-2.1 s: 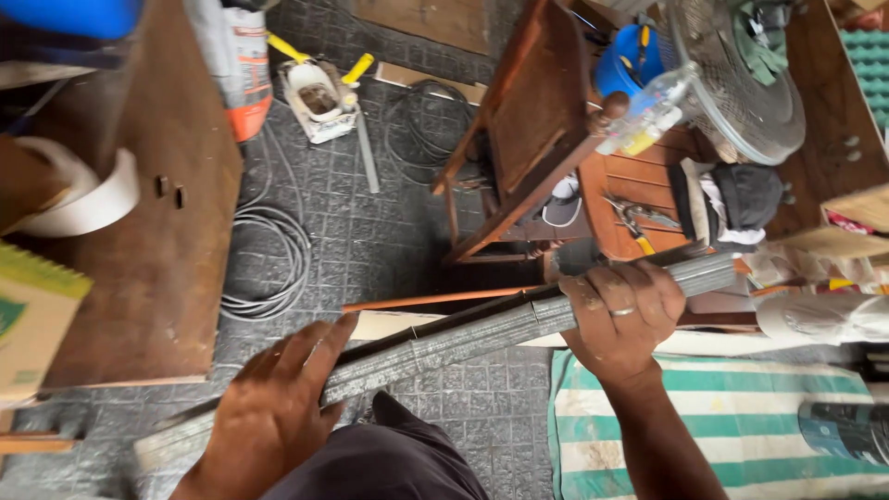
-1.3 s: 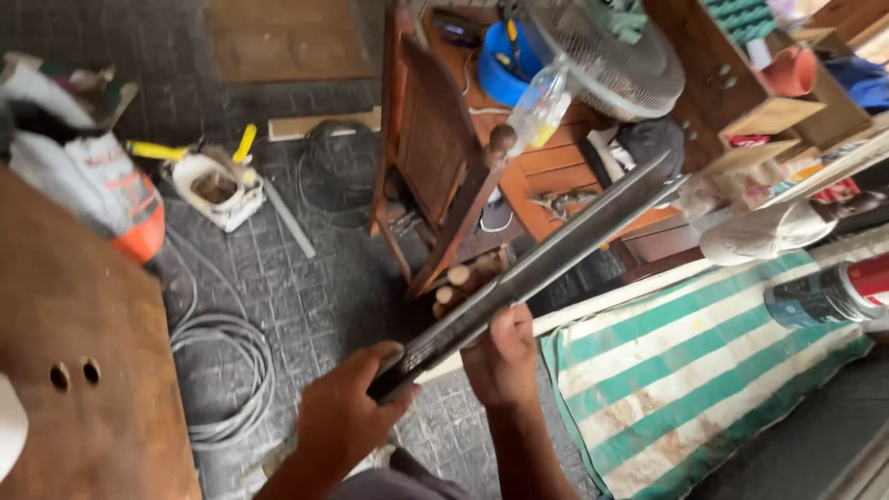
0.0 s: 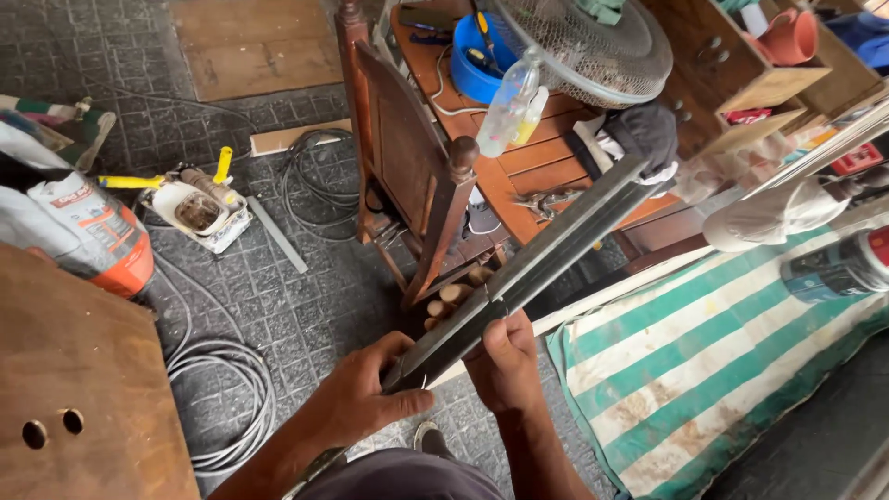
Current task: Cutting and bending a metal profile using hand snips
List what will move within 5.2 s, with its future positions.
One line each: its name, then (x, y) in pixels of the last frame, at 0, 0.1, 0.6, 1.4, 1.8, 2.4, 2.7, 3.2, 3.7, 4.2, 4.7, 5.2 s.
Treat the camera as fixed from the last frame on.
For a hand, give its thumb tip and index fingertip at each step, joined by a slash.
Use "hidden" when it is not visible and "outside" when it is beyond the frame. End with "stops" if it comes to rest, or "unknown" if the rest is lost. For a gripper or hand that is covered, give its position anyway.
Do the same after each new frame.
galvanized metal channel profile: (451, 337) (449, 335) (446, 348) (442, 342) (453, 345) (434, 322) (428, 319) (404, 297) (409, 311) (408, 324) (422, 331) (433, 350)
left hand: (434, 396)/(415, 375) (432, 394)/(414, 368) (437, 403)/(420, 372) (448, 383)/(434, 354) (457, 379)/(435, 342) (442, 360)/(425, 339) (431, 364)/(427, 336) (399, 305)/(385, 289) (405, 342)/(406, 291) (408, 347)/(391, 317) (437, 363)/(403, 329) (454, 377)/(418, 349)
right hand: (503, 330)/(471, 275) (544, 307)/(497, 255) (542, 255)/(531, 244) (513, 277)/(519, 267) (529, 289)/(527, 269) (416, 340)/(415, 290) (415, 333)/(423, 286) (467, 283)/(469, 243) (512, 266)/(499, 263) (501, 278)/(491, 279) (536, 304)/(517, 294) (504, 333)/(500, 299)

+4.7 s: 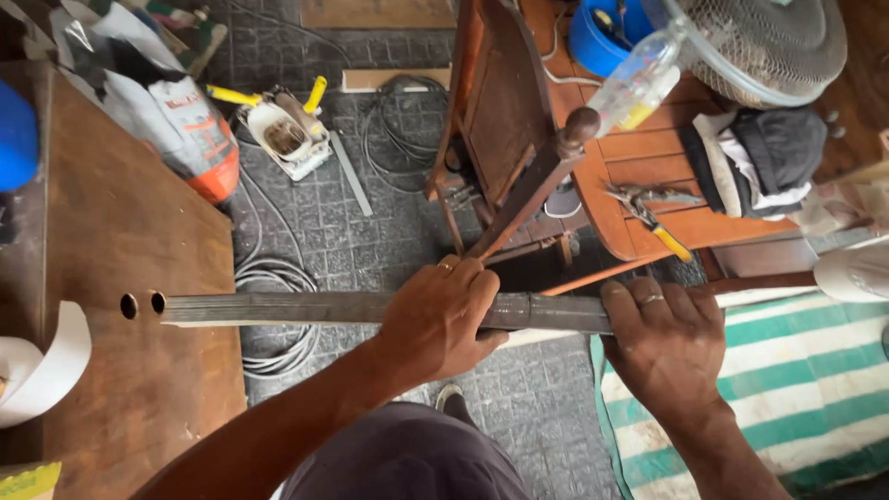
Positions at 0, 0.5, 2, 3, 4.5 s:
galvanized metal channel profile: (500, 311) (506, 333) (524, 332) (528, 313) (453, 282)
left hand: (506, 346)/(482, 305) (520, 365)/(490, 328) (532, 370)/(498, 347) (535, 347)/(499, 330) (445, 236)/(448, 292)
right hand: (631, 314)/(614, 298) (586, 335)/(592, 299) (641, 297)/(581, 285) (671, 284)/(583, 267) (445, 304)/(464, 297)

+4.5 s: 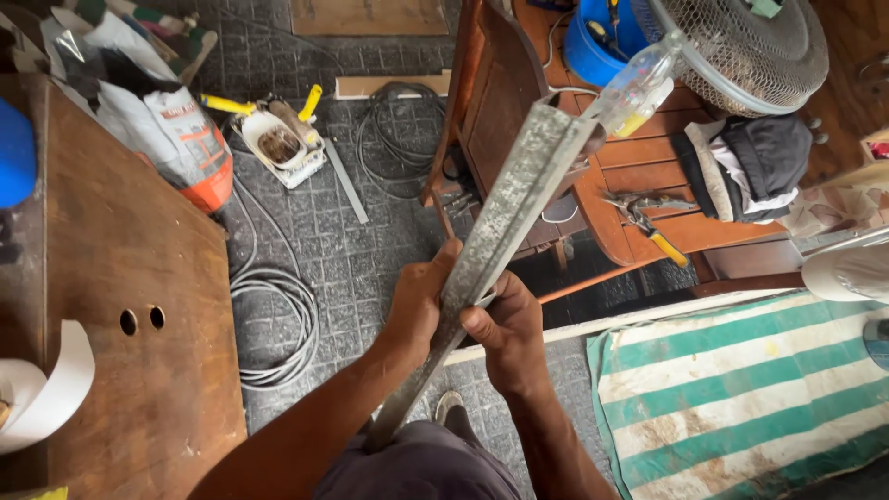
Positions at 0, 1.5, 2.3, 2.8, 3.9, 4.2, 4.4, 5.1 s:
galvanized metal channel profile: (465, 285) (486, 303) (496, 327) (473, 294) (455, 294) (463, 297) (478, 299) (482, 325)
left hand: (456, 240)/(460, 295) (469, 345)/(473, 329) (479, 376)/(446, 353) (482, 321)/(440, 318) (488, 333)/(466, 258) (491, 343)/(472, 241) (475, 364)/(491, 260) (462, 368)/(463, 330)
right hand: (460, 306)/(477, 300) (567, 291)/(497, 268) (542, 260)/(502, 309) (517, 238)/(478, 259) (503, 270)/(482, 279) (471, 304)/(485, 281) (456, 313)/(472, 284) (496, 325)/(499, 342)

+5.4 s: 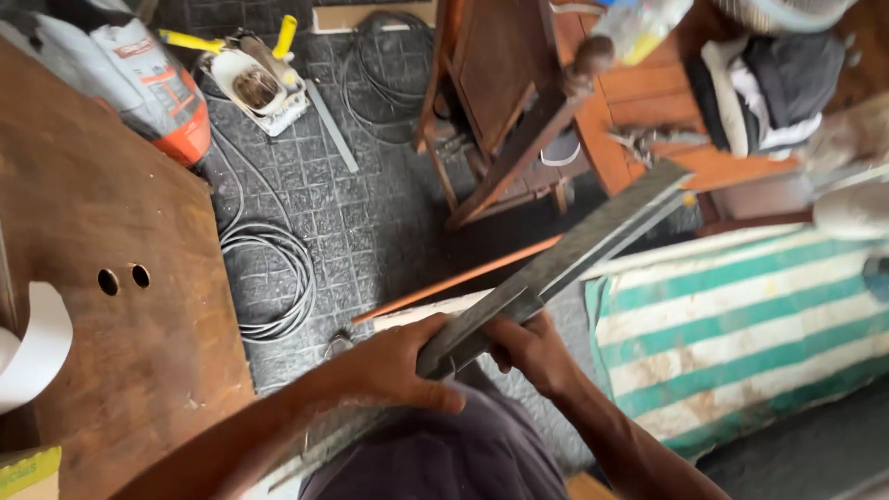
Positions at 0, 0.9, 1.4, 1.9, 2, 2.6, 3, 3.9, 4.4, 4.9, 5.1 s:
galvanized metal channel profile: (472, 331) (554, 330) (587, 345) (600, 338) (602, 337) (595, 348) (597, 359) (592, 353) (593, 367) (596, 355) (594, 363)
left hand: (462, 402)/(470, 330) (561, 350)/(545, 318) (584, 389)/(589, 337) (615, 357)/(604, 332) (617, 356)/(611, 333) (592, 387)/(620, 351) (602, 392)/(612, 345) (590, 391)/(599, 342) (602, 400)/(571, 384) (607, 377)/(583, 385) (603, 397)/(596, 387)
right hand: (480, 317)/(494, 351) (544, 343)/(543, 363) (576, 361)/(562, 364) (590, 352)/(598, 379) (590, 349)/(600, 376) (583, 368)/(576, 387) (605, 358)/(578, 380) (606, 355)/(575, 350) (604, 367)/(580, 376) (597, 360)/(582, 371) (590, 368)/(591, 384)

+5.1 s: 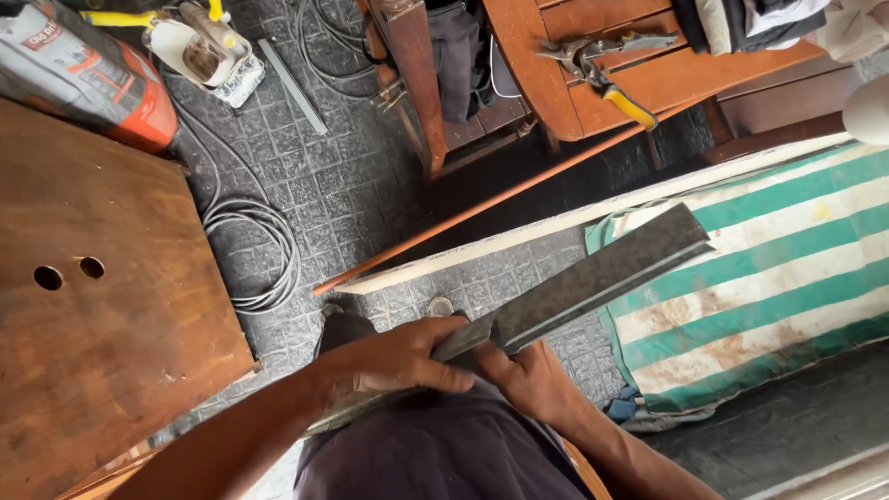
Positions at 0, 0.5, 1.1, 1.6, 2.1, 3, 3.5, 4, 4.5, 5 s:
galvanized metal channel profile: (479, 337) (470, 349) (472, 339) (464, 216) (401, 151) (324, 408) (334, 408) (337, 412) (341, 386) (332, 346)
left hand: (466, 380)/(474, 366) (439, 387)/(468, 383) (473, 373)/(463, 326) (436, 272)/(439, 222) (262, 254)/(88, 102) (269, 400)/(282, 391) (271, 401)/(284, 400) (294, 393)/(289, 400) (306, 361)/(306, 363) (287, 261)/(293, 246)
right hand: (479, 343)/(488, 358) (475, 353)/(466, 371) (476, 332)/(476, 351) (468, 255)/(453, 246) (455, 138)/(439, 104) (331, 406)/(340, 394) (344, 391)/(361, 402) (340, 382)/(360, 407) (345, 361)/(359, 378) (360, 323)/(360, 336)

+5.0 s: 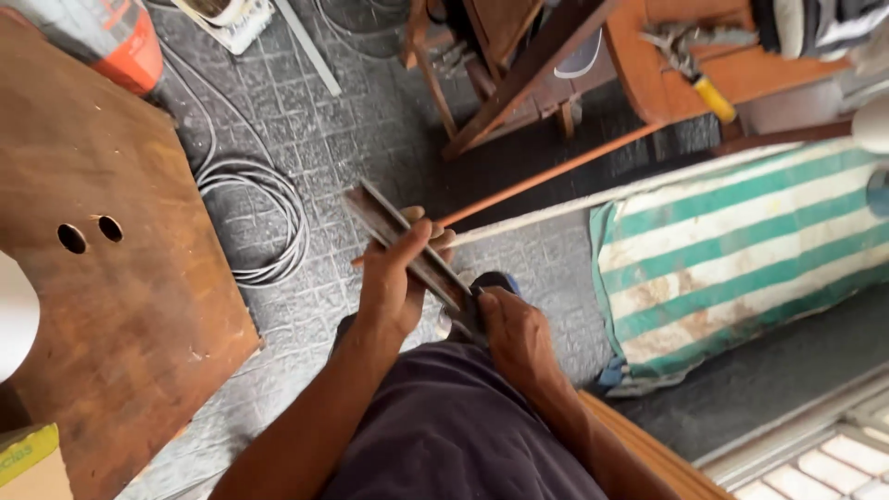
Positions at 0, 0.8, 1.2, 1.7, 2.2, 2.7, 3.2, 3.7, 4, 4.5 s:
galvanized metal channel profile: (465, 312) (507, 227) (541, 219) (524, 201) (525, 221) (529, 218) (503, 214) (477, 208) (483, 218) (552, 234)
left hand: (437, 223)/(421, 208) (562, 45)/(536, 26) (621, 72)/(602, 53) (543, 231)/(545, 187) (529, 247)/(540, 218) (532, 251)/(543, 225) (517, 243)/(519, 205) (520, 237)/(503, 198) (539, 233)/(516, 213) (616, 269)/(568, 219)
right hand: (487, 289)/(477, 303) (600, 43)/(595, 35) outside outside outside outside (612, 39)/(623, 33) (628, 170)/(648, 144) (683, 201)/(687, 168) (739, 209)/(760, 188)

